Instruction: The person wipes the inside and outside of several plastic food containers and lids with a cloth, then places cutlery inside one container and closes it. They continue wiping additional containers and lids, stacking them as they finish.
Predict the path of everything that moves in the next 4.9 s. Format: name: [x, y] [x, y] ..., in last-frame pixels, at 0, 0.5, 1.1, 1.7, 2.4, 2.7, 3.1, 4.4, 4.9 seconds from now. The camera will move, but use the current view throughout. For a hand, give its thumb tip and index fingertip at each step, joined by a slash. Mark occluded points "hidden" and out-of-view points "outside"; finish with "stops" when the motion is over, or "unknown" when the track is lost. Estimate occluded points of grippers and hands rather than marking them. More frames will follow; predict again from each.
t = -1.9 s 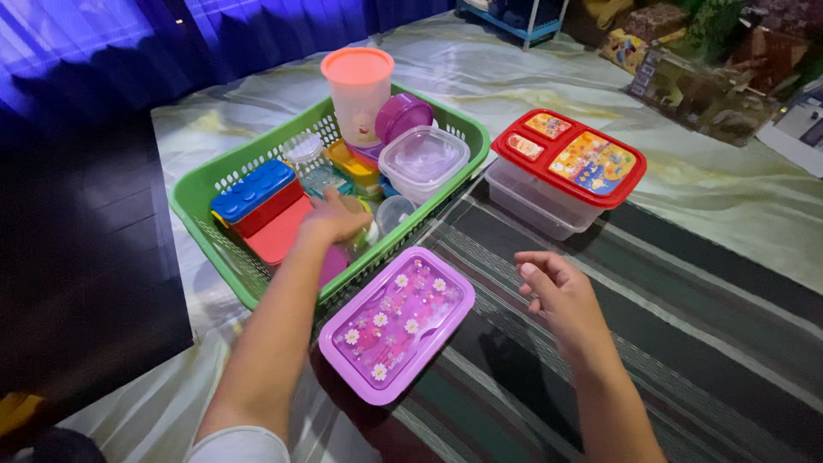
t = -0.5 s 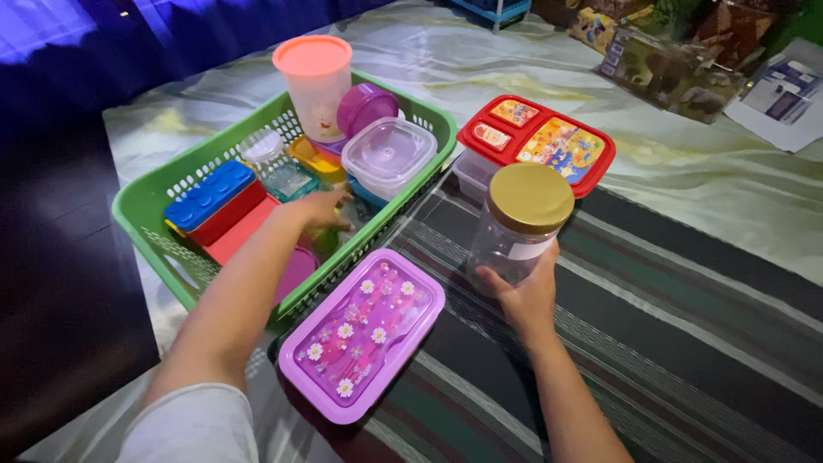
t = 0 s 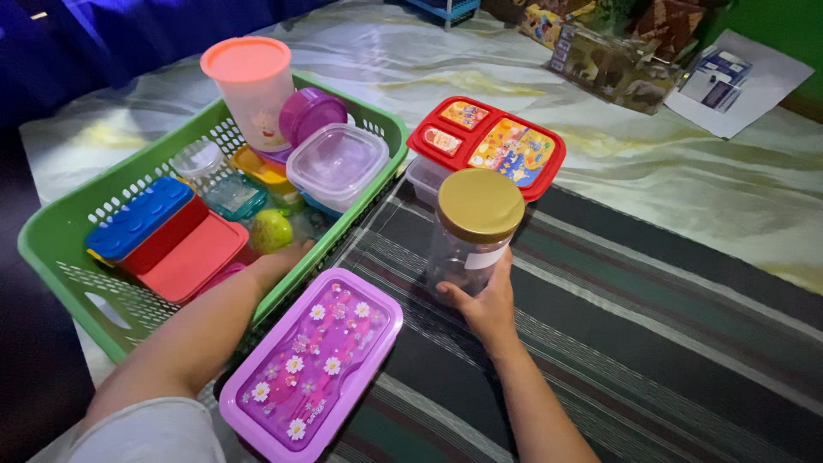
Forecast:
small clear lidded jar: [309, 228] [295, 245] [333, 268] [566, 330] [526, 302] [535, 314] stops
white round tub with floral print: hidden hidden hidden hidden [247, 302] [225, 277] [405, 373] outside outside
round pink lid with tab: [224, 277] [224, 277] [224, 277] [224, 277] [249, 281] [207, 251] [437, 413] outside outside
left hand: [322, 246]/[321, 247] [309, 237]/[306, 231] [267, 216]/[311, 213] [245, 254]/[233, 258] [229, 281]/[224, 293] [183, 274]/[179, 280] [325, 348]/[337, 317] outside outside
right hand: [437, 288]/[495, 234] [441, 288]/[496, 237] [396, 346]/[469, 280] [554, 346]/[589, 255] [516, 323]/[545, 253] [567, 331]/[601, 257] outside/[715, 408] outside outside

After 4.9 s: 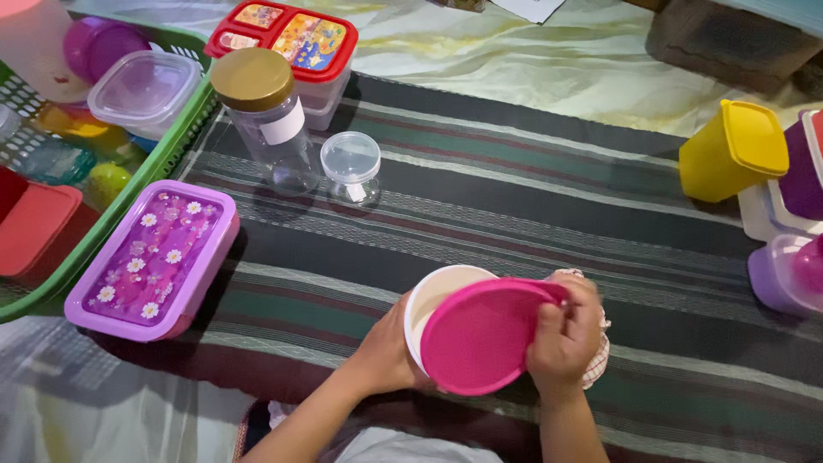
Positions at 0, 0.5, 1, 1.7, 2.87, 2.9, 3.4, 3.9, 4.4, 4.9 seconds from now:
white round tub with floral print: [444, 315] [459, 326] [457, 322] [460, 320] [462, 321] [463, 321] [461, 317] [458, 299] stops
round pink lid with tab: [486, 336] [675, 256] [643, 291] stops
red and white checked cloth: [595, 337] [595, 337] [568, 315] [405, 336] [411, 321] [413, 323] hidden hidden hidden [483, 350]
left hand: [451, 380]/[439, 286] [446, 393]/[428, 285] [447, 386]/[423, 280] [447, 379]/[425, 277] [445, 384]/[426, 277] [445, 384]/[425, 277] [441, 370]/[429, 272] [423, 336]/[477, 271] [431, 340]/[484, 272] [428, 341]/[480, 273]
right hand: [542, 303]/[542, 292] [673, 289]/[686, 293] [563, 347]/[550, 301] [440, 367]/[421, 354] [453, 338]/[451, 327] [453, 339]/[451, 330] [430, 338]/[415, 323] [425, 321]/[428, 286] [439, 331]/[439, 297] [449, 312]/[433, 299]

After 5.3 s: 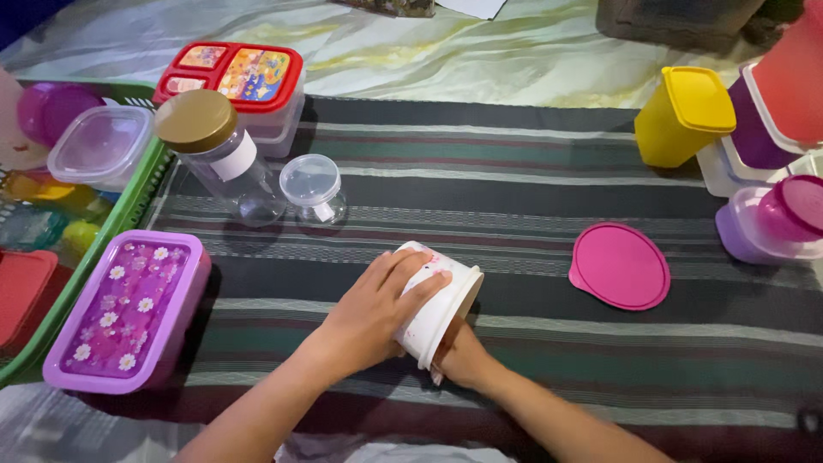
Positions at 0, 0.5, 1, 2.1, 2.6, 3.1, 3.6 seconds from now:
white round tub with floral print: [435, 302] [434, 304] [432, 294] [442, 308] [431, 289] [453, 303] [452, 329]
red and white checked cloth: [438, 367] [489, 343] [560, 310] [445, 264] [423, 323] [526, 323] [503, 299]
left hand: [416, 338]/[448, 278] [409, 352]/[447, 275] [433, 352]/[382, 257] [409, 308]/[427, 313] [381, 275]/[409, 272] [377, 265]/[419, 262] [422, 300]/[427, 313]
right hand: [424, 339]/[417, 317] [416, 335]/[413, 311] [582, 302]/[549, 267] [445, 260]/[443, 233] [417, 349]/[419, 337] [498, 340]/[510, 287] [499, 305]/[494, 272]

